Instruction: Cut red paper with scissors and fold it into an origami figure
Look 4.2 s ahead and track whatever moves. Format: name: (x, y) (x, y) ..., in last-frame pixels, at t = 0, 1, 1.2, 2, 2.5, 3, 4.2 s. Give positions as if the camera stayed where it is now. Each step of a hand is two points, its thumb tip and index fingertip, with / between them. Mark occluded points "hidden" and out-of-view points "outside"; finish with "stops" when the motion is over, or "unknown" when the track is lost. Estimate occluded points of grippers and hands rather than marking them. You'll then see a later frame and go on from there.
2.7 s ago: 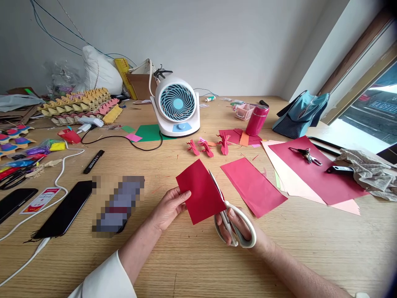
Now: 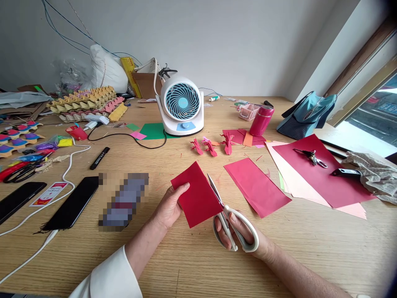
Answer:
white-handled scissors: (227, 215) (229, 213) (228, 213) (230, 212) (231, 211) (232, 210) (245, 190)
small red paper square: (196, 195) (199, 197) (198, 198) (202, 200) (205, 203) stops
left hand: (191, 183)/(195, 180) (193, 186)/(196, 180) (193, 186)/(196, 181) (197, 189)/(199, 183) (199, 191)/(202, 185) stops
right hand: (229, 213)/(220, 233) (229, 212)/(223, 228) (228, 212)/(222, 227) (230, 210)/(225, 228) (228, 210)/(231, 237) (229, 210)/(232, 236) (238, 194)/(245, 203)

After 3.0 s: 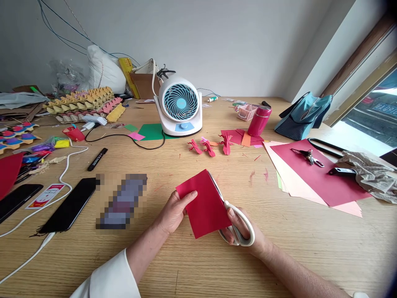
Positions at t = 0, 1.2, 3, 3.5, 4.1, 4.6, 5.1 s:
white-handled scissors: (230, 210) (243, 190) (255, 184) stops
small red paper square: (203, 204) (203, 203) (215, 199) (215, 198) (231, 182) (264, 169) (257, 171)
rectangular red paper sheet: (8, 172) hidden hidden hidden (195, 173) (221, 188) (225, 195)
right hand: (227, 210)/(230, 235) (236, 194)/(243, 203) (226, 201)/(233, 209) (225, 201)/(229, 208) (238, 188)/(233, 187) (272, 176)/(269, 176) (262, 179)/(264, 169)

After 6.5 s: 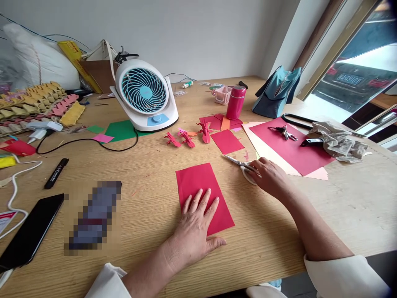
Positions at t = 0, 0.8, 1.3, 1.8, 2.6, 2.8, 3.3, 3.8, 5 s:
white-handled scissors: (244, 166) (247, 168) (247, 168) (247, 168) (247, 168) (247, 168) (247, 168) (238, 165) (246, 158)
rectangular red paper sheet: (204, 199) (197, 225) (195, 246) (196, 191) (196, 196) (198, 193) (191, 189) stops
left hand: (225, 243)/(219, 200) (200, 201)/(203, 192) (189, 188)/(193, 191) (162, 177)/(187, 182) (186, 189)/(186, 188) (188, 190)/(189, 186) (180, 183)/(182, 178) stops
right hand: (249, 171)/(249, 169) outside/(209, 238) unknown

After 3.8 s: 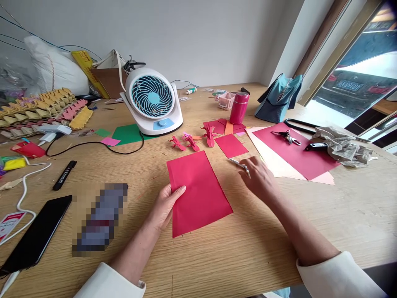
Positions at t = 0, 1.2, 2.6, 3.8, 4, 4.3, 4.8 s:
white-handled scissors: (244, 168) (253, 161) stops
rectangular red paper sheet: (198, 193) (197, 190) (198, 184) (204, 195) stops
left hand: (189, 187)/(189, 182) (187, 185)/(188, 180) (174, 186)/(179, 196) (190, 191)/(186, 184) (190, 189)/(184, 177) (189, 189)/(188, 190) (189, 189)/(188, 189)
right hand: (236, 174)/(232, 166) (226, 187)/(219, 166) (213, 190)/(216, 195) (219, 181)/(221, 184) (220, 182)/(223, 187) stops

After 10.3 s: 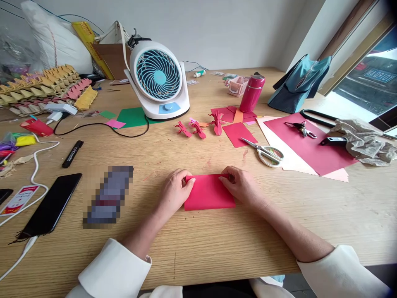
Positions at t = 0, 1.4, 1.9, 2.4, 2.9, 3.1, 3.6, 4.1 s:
left hand: (192, 180)/(191, 185) (223, 220)/(216, 192) (227, 229)/(216, 193) (226, 239)/(215, 197) (226, 240)/(216, 198) (217, 216)/(216, 198) (219, 205)/(230, 195) (222, 237)/(237, 206)
right hand: (222, 179)/(223, 182) (220, 179)/(215, 182) (216, 187)/(207, 187) (220, 187)/(206, 184) (220, 185)/(206, 184) (222, 182)/(208, 184) stops

